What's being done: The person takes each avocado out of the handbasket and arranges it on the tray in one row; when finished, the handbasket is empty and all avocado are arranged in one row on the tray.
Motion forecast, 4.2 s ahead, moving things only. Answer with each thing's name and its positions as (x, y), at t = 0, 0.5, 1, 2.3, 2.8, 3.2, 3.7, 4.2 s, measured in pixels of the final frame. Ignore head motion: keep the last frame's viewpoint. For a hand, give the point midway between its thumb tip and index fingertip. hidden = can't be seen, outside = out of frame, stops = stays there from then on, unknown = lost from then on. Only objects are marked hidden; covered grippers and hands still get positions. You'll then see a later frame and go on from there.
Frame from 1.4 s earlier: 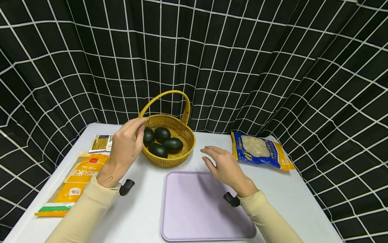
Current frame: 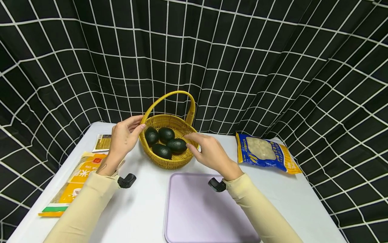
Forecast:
dark green avocado: (176, 145) (176, 145) hidden (174, 146) (174, 146) (175, 144) (180, 140) (181, 153)
right hand: (189, 141) (176, 138) (167, 142) (173, 148) (173, 148) (174, 146) (177, 138) (178, 150)

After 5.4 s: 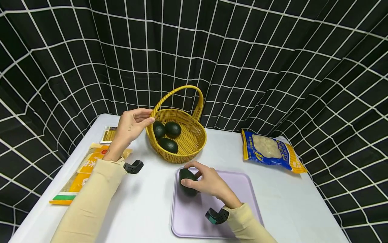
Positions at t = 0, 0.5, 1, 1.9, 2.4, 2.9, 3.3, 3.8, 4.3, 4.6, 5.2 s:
dark green avocado: (189, 182) (185, 190) (183, 194) stops
right hand: (186, 176) (184, 183) (183, 186) (183, 185) (184, 184) (189, 175) (191, 161) (184, 146) (176, 139) (174, 138) (171, 140)

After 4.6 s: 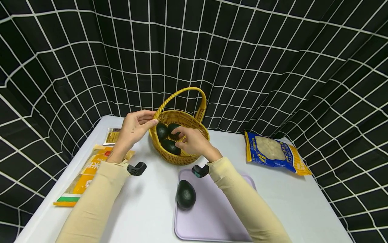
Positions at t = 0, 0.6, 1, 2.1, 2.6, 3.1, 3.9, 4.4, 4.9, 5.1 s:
dark green avocado: (171, 147) (171, 147) (171, 147) (172, 145) (174, 143) (177, 142) (182, 148) (189, 152) (193, 159) (194, 162)
right hand: (178, 140) (174, 142) (170, 144) (169, 143) (172, 140) (175, 138) (181, 143) (188, 148) (193, 154) (194, 157)

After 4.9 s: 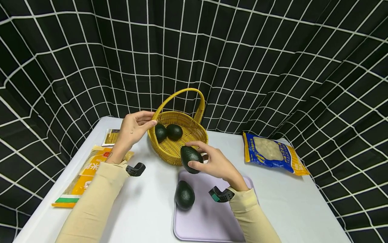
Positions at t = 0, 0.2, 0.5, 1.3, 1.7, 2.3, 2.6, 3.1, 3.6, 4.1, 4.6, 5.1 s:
dark green avocado: (192, 159) (193, 162) (196, 166) (202, 177) (204, 184) (205, 193) (205, 195) stops
right hand: (191, 155) (192, 158) (196, 161) (202, 172) (203, 178) (204, 186) (204, 188) (204, 188) (204, 189) (205, 189) (206, 189) (210, 183)

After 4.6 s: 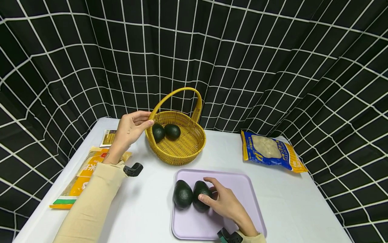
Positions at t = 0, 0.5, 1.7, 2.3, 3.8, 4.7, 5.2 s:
right hand: (204, 188) (208, 182) (212, 174) (212, 165) (200, 141) (189, 128) (184, 125)

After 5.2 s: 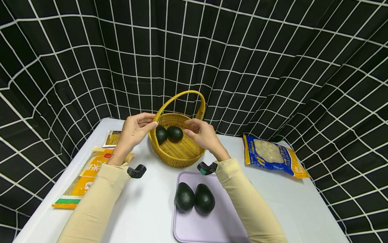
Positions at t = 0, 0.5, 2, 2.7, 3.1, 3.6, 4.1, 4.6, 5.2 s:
right hand: (188, 128) (185, 126) (181, 125) (180, 126) (179, 127) (179, 126) (178, 127) (176, 129) (174, 129)

